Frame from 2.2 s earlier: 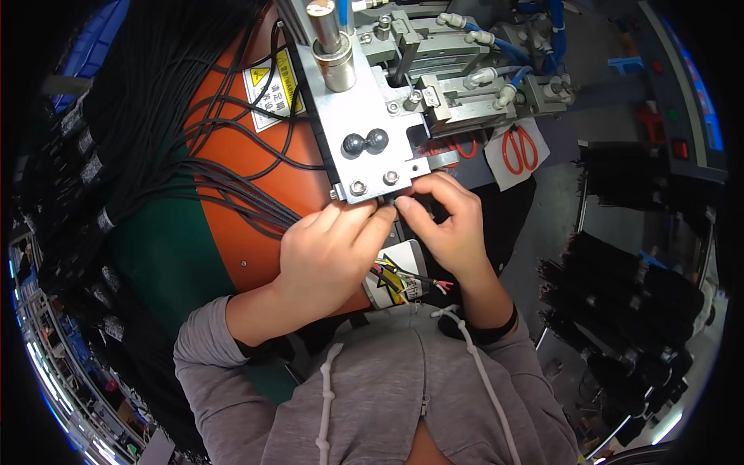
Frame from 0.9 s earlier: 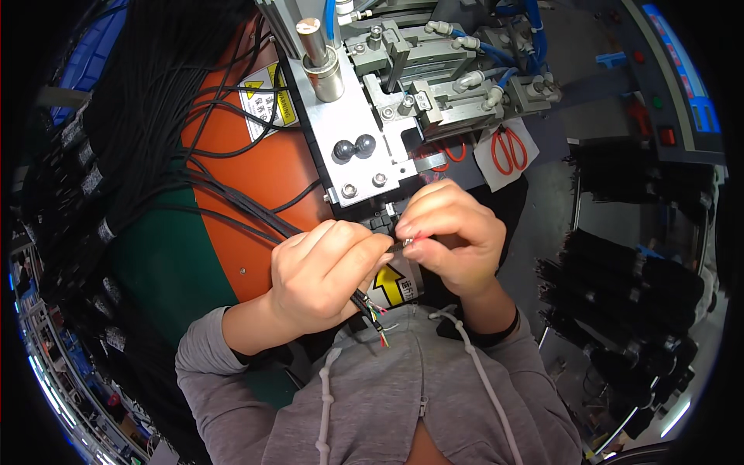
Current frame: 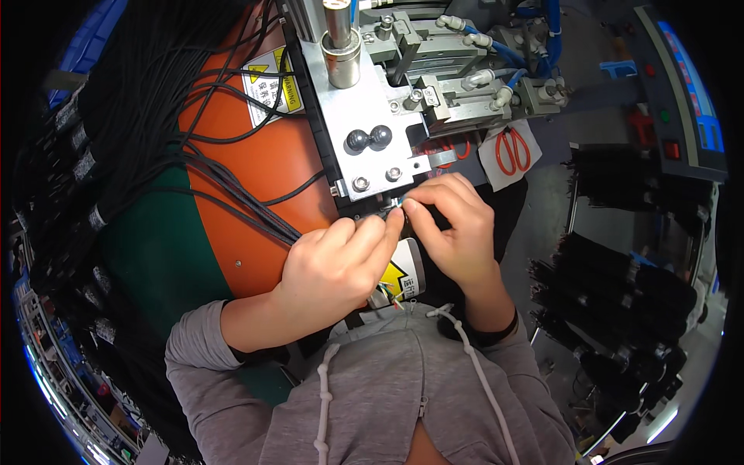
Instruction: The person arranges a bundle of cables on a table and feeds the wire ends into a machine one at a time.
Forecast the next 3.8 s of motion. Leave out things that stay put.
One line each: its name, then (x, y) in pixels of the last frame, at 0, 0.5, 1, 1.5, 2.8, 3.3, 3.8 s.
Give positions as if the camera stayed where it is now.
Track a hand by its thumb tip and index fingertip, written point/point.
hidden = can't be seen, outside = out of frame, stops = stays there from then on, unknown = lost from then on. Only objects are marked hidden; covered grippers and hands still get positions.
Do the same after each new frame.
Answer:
bunch of black cables with stripped ends: (277, 229) (278, 221) (261, 213) (254, 213) (259, 239) (276, 234) (279, 239)
left hand: (370, 255)/(401, 216) (365, 240)/(388, 209) (340, 236)/(342, 218) (323, 247)/(337, 223) (374, 239)/(378, 227) (367, 247)/(391, 216) (369, 242)/(396, 210)
right hand: (411, 201)/(415, 199) (405, 201)/(411, 203) (399, 201)/(402, 195) (354, 269)/(335, 260) (399, 225)/(415, 215) (417, 216)/(424, 209) (411, 206)/(417, 207)

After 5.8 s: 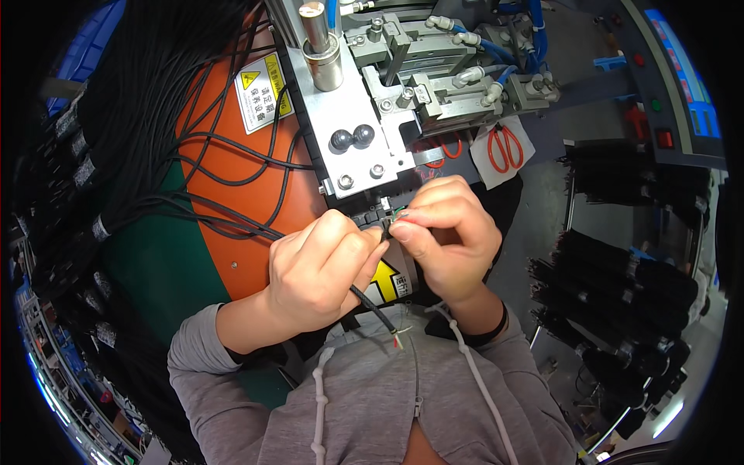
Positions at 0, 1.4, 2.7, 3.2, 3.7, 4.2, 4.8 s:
bunch of black cables with stripped ends: (258, 230) (262, 247) (257, 233) (243, 224) (257, 228) (247, 258) (256, 256)
left hand: (374, 244)/(373, 234) (366, 243)/(389, 218) (349, 241)/(359, 218) (337, 232)/(344, 208) (379, 243)/(375, 226) (362, 238)/(367, 230) (368, 248)/(398, 229)
right hand: (387, 232)/(404, 219) (411, 220)/(415, 215) (394, 201)/(403, 193) (385, 302)/(384, 290) (388, 251)/(408, 224) (396, 224)/(413, 219) (412, 237)/(417, 229)

